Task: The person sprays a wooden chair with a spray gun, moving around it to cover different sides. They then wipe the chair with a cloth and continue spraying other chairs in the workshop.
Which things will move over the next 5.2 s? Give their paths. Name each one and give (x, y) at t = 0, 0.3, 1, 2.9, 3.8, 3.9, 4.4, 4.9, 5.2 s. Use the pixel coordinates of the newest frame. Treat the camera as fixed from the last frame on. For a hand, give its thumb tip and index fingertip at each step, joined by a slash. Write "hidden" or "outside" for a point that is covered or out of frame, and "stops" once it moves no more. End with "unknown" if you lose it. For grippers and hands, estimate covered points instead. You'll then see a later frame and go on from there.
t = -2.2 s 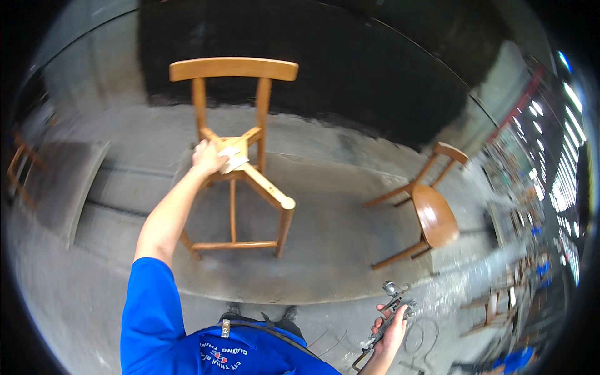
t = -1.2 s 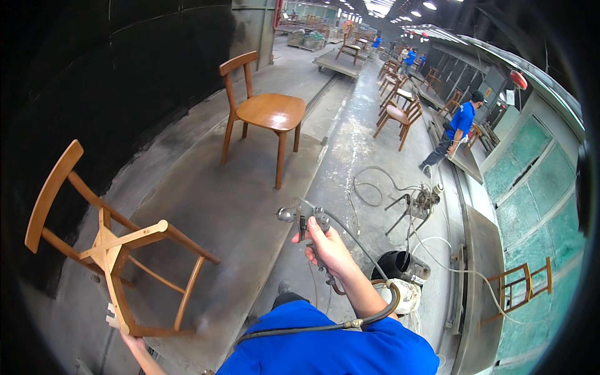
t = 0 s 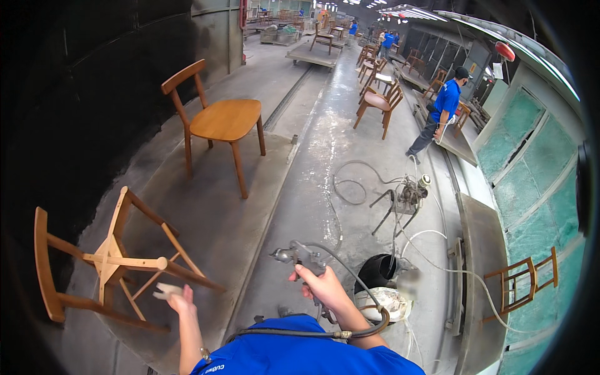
metal spray gun with hose: (304, 259) (289, 272) hidden (277, 285) (263, 290) (266, 289) (277, 287) (323, 256) (329, 235)
beige sandpaper pieces: (169, 292) (183, 298) hidden (72, 315) (245, 319) (249, 317) (230, 317) (245, 299) (250, 297)
left hand: (167, 290)/(168, 287) (185, 306)/(192, 305) (258, 308)/(264, 290) (83, 316)/(95, 307) (242, 324)/(242, 310) (247, 325)/(247, 315) (220, 318)/(232, 319) (243, 295)/(248, 295) (240, 291)/(247, 289)
right hand: (298, 267)/(295, 274) (282, 281)/(281, 287) (260, 316)/(258, 308) (275, 290)/(274, 287) (259, 302)/(261, 306) (260, 303)/(263, 303) (276, 294)/(272, 299) (328, 256)/(315, 265) (334, 239)/(325, 249)

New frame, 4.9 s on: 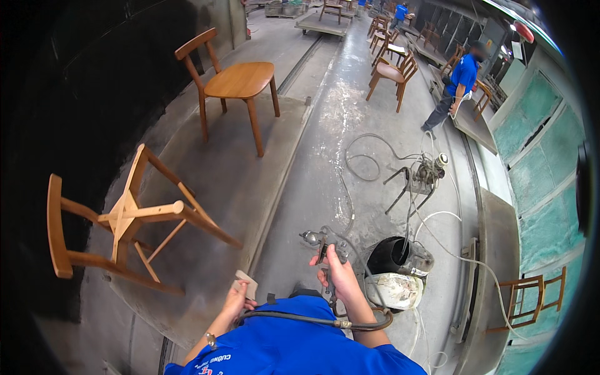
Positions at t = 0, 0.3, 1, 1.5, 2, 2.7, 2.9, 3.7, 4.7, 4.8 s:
tall seatless wooden chair frame: (124, 216) (124, 216) (124, 216) (124, 216) (124, 216) (138, 180) (140, 175) (147, 205) (148, 186) (148, 186)
metal spray gun with hose: (326, 243) (334, 218) (338, 165) (346, 140) (333, 152) (303, 163) (315, 174) (314, 143) (315, 147) (308, 139)
beige sandpaper pieces: (246, 285) (250, 283) (262, 209) (288, 187) (230, 269) (82, 213) (87, 194) (106, 255) (69, 221) (126, 198)
left hand: (244, 282)/(249, 281) (239, 278)/(247, 275) (258, 205)/(264, 209) (284, 183)/(290, 187) (226, 265)/(230, 271) (72, 221)/(76, 214) (84, 202)/(83, 193) (106, 269)/(104, 258) (79, 243)/(69, 224) (132, 219)/(127, 197)
right hand: (332, 244)/(318, 253) (340, 223)/(330, 234) (337, 164)/(332, 176) (346, 138)/(342, 150) (338, 145)/(332, 160) (301, 163)/(296, 180) (315, 172)/(308, 190) (314, 141)/(308, 160) (316, 146)/(309, 162) (307, 143)/(302, 155)

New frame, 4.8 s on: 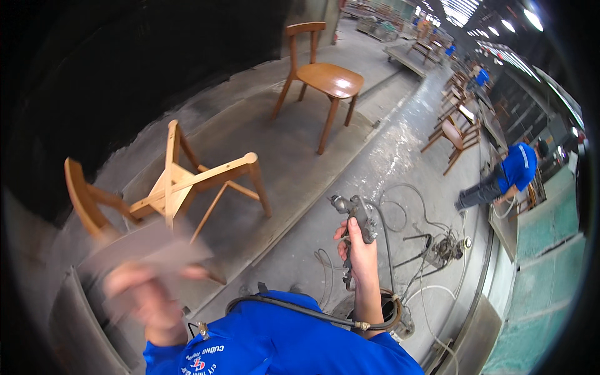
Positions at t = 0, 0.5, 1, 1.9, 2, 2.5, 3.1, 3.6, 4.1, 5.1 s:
tall seatless wooden chair frame: (172, 190) (172, 190) (172, 190) (178, 187) (170, 183) (159, 177) (163, 181) (163, 174) (165, 169) (151, 182)
metal spray gun with hose: (357, 213) (332, 212) (321, 228) (363, 250) (368, 251) (353, 283) (381, 274) (388, 230) (402, 148) (373, 131)
beige sandpaper pieces: (145, 258) (285, 232) (254, 230) (76, 180) (65, 166) (58, 147) (58, 148) (57, 150) (51, 156) (31, 186)
left hand: (149, 281)/(147, 261) (287, 250)/(289, 232) (248, 245)/(260, 227) (89, 190)/(75, 169) (77, 174)/(65, 158) (67, 150)/(57, 139) (69, 150)/(58, 143) (65, 151)/(61, 143) (62, 154)/(49, 150) (40, 182)/(37, 182)
right hand: (356, 218)/(344, 224) (322, 223)/(314, 228) (312, 241)/(303, 242) (374, 253)/(356, 244) (372, 257)/(363, 244) (358, 312)/(352, 270) (393, 282)/(375, 280) (391, 231)/(383, 240) (430, 147)/(396, 160) (376, 124)/(376, 138)

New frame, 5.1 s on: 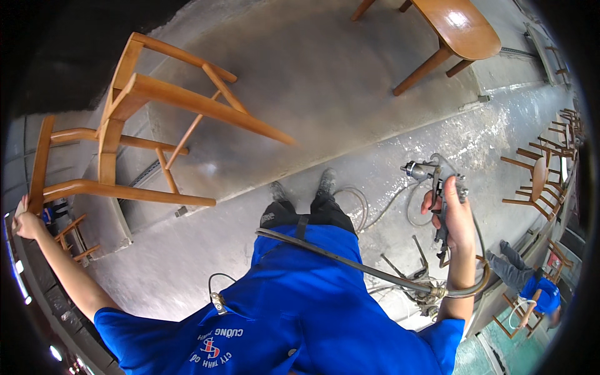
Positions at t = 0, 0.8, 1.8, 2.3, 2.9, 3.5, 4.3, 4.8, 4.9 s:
tall seatless wooden chair frame: (114, 122) (115, 125) (126, 99) (133, 84) (169, 50) (183, 44) stops
metal spray gun with hose: (438, 180) (319, 69) (304, 231) (310, 254) (356, 273) (430, 297) (437, 221) (533, 221) (524, 218)
beige sandpaper pieces: (19, 216) hidden hidden hidden hidden (123, 291) (303, 232) (319, 217) (297, 222)
right hand: (453, 175)/(433, 190) (316, 75)/(309, 85) (307, 243)/(304, 244) (311, 271)/(314, 260) (358, 283)/(353, 274) (452, 317)/(422, 294) (457, 222)/(434, 228) (551, 251)/(516, 231) (550, 250)/(513, 229)

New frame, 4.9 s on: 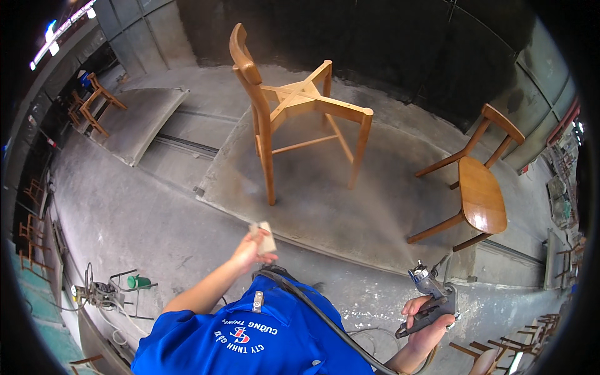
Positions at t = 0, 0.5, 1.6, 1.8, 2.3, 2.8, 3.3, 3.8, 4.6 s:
tall seatless wooden chair frame: (296, 97) (296, 97) (295, 94) (288, 92) (287, 105) (313, 85) stops
metal spray gun with hose: (433, 293) (375, 294) (352, 296) (367, 300) (390, 270) (428, 242) (412, 244) (406, 250) (400, 295)
beige sandpaper pieces: (263, 237) (156, 106) (233, 34) (245, 31) (224, 35) outside outside outside outside
left hand: (259, 229)/(266, 232) (148, 101)/(157, 91) (230, 33)/(236, 21) (241, 32)/(243, 19) (219, 36)/(218, 22) outside outside outside outside
right hand: (462, 327)/(422, 307) (383, 320)/(371, 302) (337, 316)/(346, 298) (360, 305)/(370, 290) (388, 279)/(386, 264) (428, 252)/(422, 236) (411, 245)/(401, 250) (409, 253)/(397, 258) (410, 298)/(392, 299)

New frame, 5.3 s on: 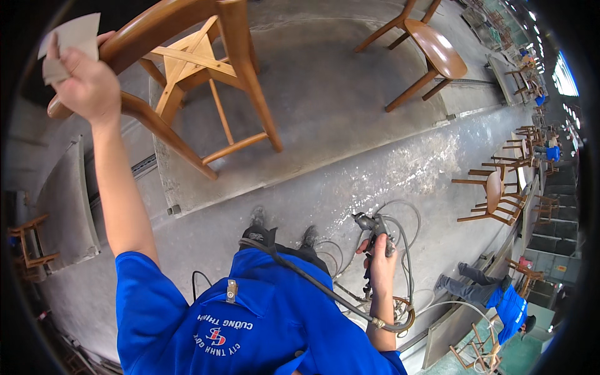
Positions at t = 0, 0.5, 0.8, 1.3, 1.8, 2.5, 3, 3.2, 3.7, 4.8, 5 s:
metal spray gun with hose: (377, 232) (426, 256) (452, 269) (451, 270) (415, 277) (417, 288) (331, 292) (264, 302) (211, 341) hidden hidden
beige sandpaper pieces: (70, 45) (283, 247) (301, 262) (301, 269) (279, 288) (257, 316) (208, 326) (155, 320) (114, 306) (144, 354) (162, 355)
right hand: (384, 233)/(369, 242) (443, 258)/(420, 264) (472, 277)/(443, 281) (459, 275)/(444, 283) (418, 288)/(408, 280) (431, 300)/(408, 299) (326, 300)/(327, 288) (261, 312)/(266, 294) (217, 348)/(207, 337) unknown

